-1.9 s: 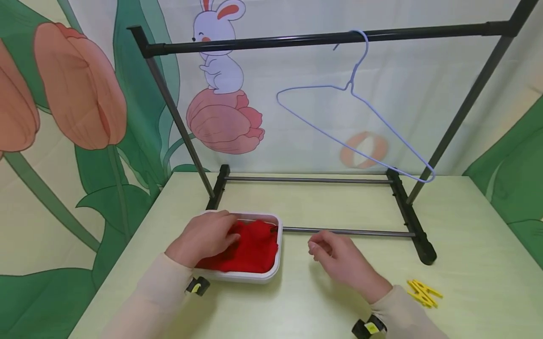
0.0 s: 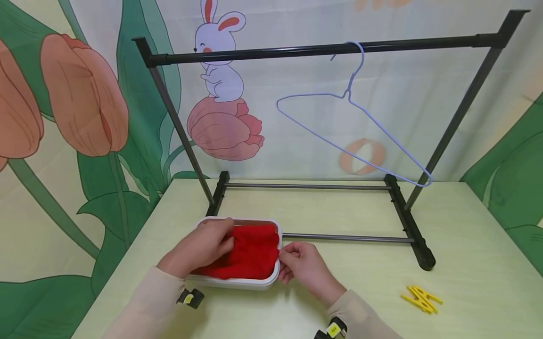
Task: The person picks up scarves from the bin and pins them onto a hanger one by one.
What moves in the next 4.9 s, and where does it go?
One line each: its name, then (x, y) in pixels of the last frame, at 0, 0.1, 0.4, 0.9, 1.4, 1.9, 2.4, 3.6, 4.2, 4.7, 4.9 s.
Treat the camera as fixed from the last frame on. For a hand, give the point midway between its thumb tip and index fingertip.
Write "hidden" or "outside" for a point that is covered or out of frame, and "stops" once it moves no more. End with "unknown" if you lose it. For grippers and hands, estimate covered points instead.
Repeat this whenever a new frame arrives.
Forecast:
red fringed scarf: (246, 252) (246, 252) (241, 247) (236, 236) (233, 224) (234, 221) (238, 223) (236, 224) (248, 206) (299, 208) (296, 212)
light blue wire hanger: (352, 123) (352, 123) (352, 123) (352, 123) (352, 123) (352, 123) (352, 123) (357, 150) (313, 181) (304, 183) (305, 184)
left hand: (237, 237) (236, 235) (228, 225) (219, 201) (213, 179) (214, 177) (223, 178) (221, 180) (234, 159) (294, 181) (308, 193)
right hand: (276, 248) (276, 248) (276, 248) (276, 248) (278, 248) (350, 217) (393, 154) (404, 194) (363, 221) (354, 231) (356, 232)

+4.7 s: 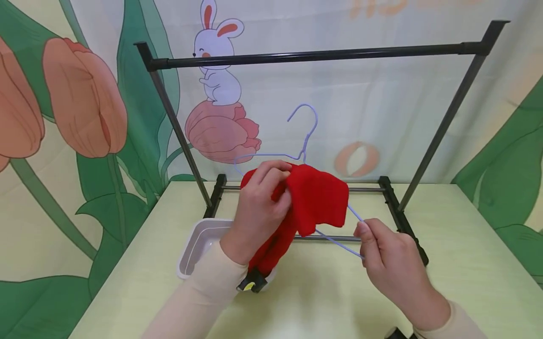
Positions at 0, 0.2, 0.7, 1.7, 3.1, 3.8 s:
red fringed scarf: (297, 207) (293, 212) (278, 244) (270, 227) (272, 228) (288, 231)
light blue wire hanger: (301, 184) (302, 185) (300, 197) (300, 194) (300, 190) (291, 189)
left hand: (291, 181) (305, 193) (276, 193) (251, 172) (301, 222) (285, 198)
right hand: (351, 229) (352, 231) (353, 234) (358, 239) (359, 235) (349, 233)

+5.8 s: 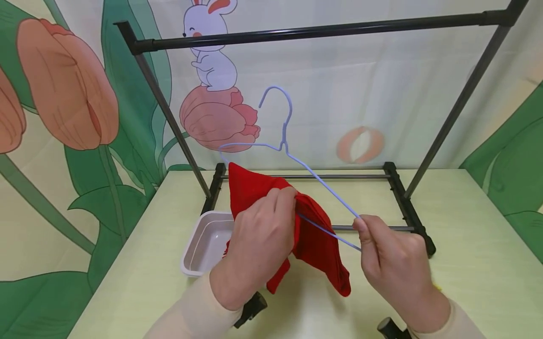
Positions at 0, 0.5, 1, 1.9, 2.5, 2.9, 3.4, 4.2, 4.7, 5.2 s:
red fringed scarf: (287, 224) (286, 236) (301, 254) (306, 249) (300, 243) (302, 241) (302, 243) (304, 243) (311, 235) (318, 233)
light blue wire hanger: (285, 178) (287, 179) (291, 179) (297, 179) (310, 171) (314, 170) (311, 174) (316, 174) (322, 159) (335, 159)
left hand: (294, 205) (328, 271) (328, 224) (288, 200) (238, 178) (232, 180) (237, 177) (224, 175) (224, 165) (233, 167)
right hand: (349, 222) (354, 221) (360, 221) (371, 219) (381, 213) (387, 214) (386, 214) (392, 205) (404, 186) (422, 178)

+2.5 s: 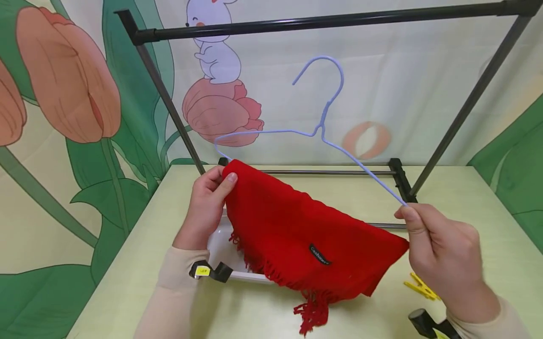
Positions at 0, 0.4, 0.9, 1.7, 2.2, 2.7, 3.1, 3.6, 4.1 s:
red fringed scarf: (304, 240) (306, 238) (306, 241) (309, 241) (316, 233) (324, 231) (329, 226) (353, 216) (356, 235)
light blue wire hanger: (316, 168) (320, 167) (317, 171) (322, 170) (329, 156) (342, 155) (355, 150) (376, 126) (387, 165)
left hand: (242, 173) (235, 175) (241, 172) (227, 171) (228, 160) (237, 162) (240, 156) (248, 150) (271, 175)
right hand: (389, 212) (395, 213) (394, 213) (401, 204) (413, 185) (432, 176) (430, 227) (408, 281) (403, 283)

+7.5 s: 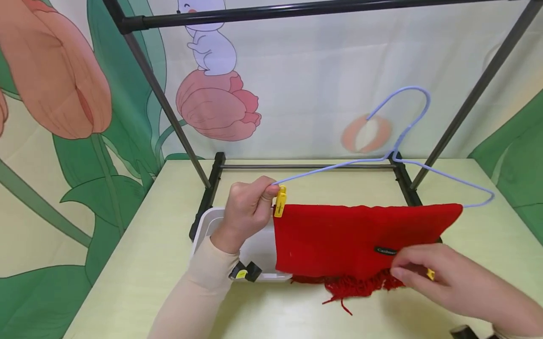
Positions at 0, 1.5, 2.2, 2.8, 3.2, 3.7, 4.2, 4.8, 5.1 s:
red fringed scarf: (356, 243) (353, 242) (354, 242) (353, 247) (352, 245) (352, 247) (355, 249) (366, 251) (373, 249)
yellow clothespin: (280, 202) (275, 201) (276, 201) (276, 203) (276, 203) (273, 203) (277, 199) (283, 194) (293, 185)
yellow clothespin: (431, 274) (489, 220) (478, 202) (468, 214) (464, 205) (481, 213) (481, 226) (494, 234) (503, 235)
left hand: (279, 191) (274, 190) (276, 191) (276, 191) (276, 191) (274, 191) (277, 188) (262, 177) (216, 154)
right hand: (383, 263) (488, 211) (470, 191) (458, 202) (458, 198) (476, 193) (458, 201) (470, 206) (485, 205)

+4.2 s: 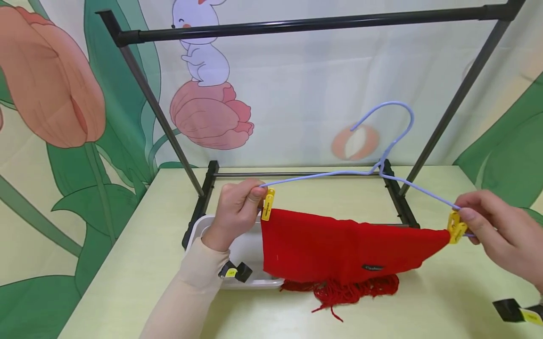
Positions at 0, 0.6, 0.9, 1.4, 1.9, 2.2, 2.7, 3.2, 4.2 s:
red fringed scarf: (344, 252) (354, 255) (362, 253) (376, 249) (383, 244) (381, 234) (374, 207) (351, 170) (325, 178)
light blue wire hanger: (373, 193) (376, 191) (385, 185) (399, 182) (403, 174) (402, 160) (390, 129) (359, 89) (326, 106)
yellow clothespin: (268, 204) (274, 200) (284, 191) (302, 179) (315, 170) (314, 157) (308, 133) (286, 99) (269, 112)
yellow clothespin: (456, 227) (468, 235) (480, 236) (497, 239) (497, 233) (494, 220) (480, 187) (445, 142) (399, 150)
left hand: (268, 194) (254, 184) (208, 162) (190, 157) stops
right hand: (441, 205) (452, 210) (464, 209) (479, 212) (482, 205) (481, 190) (469, 160) (435, 116) (387, 132)

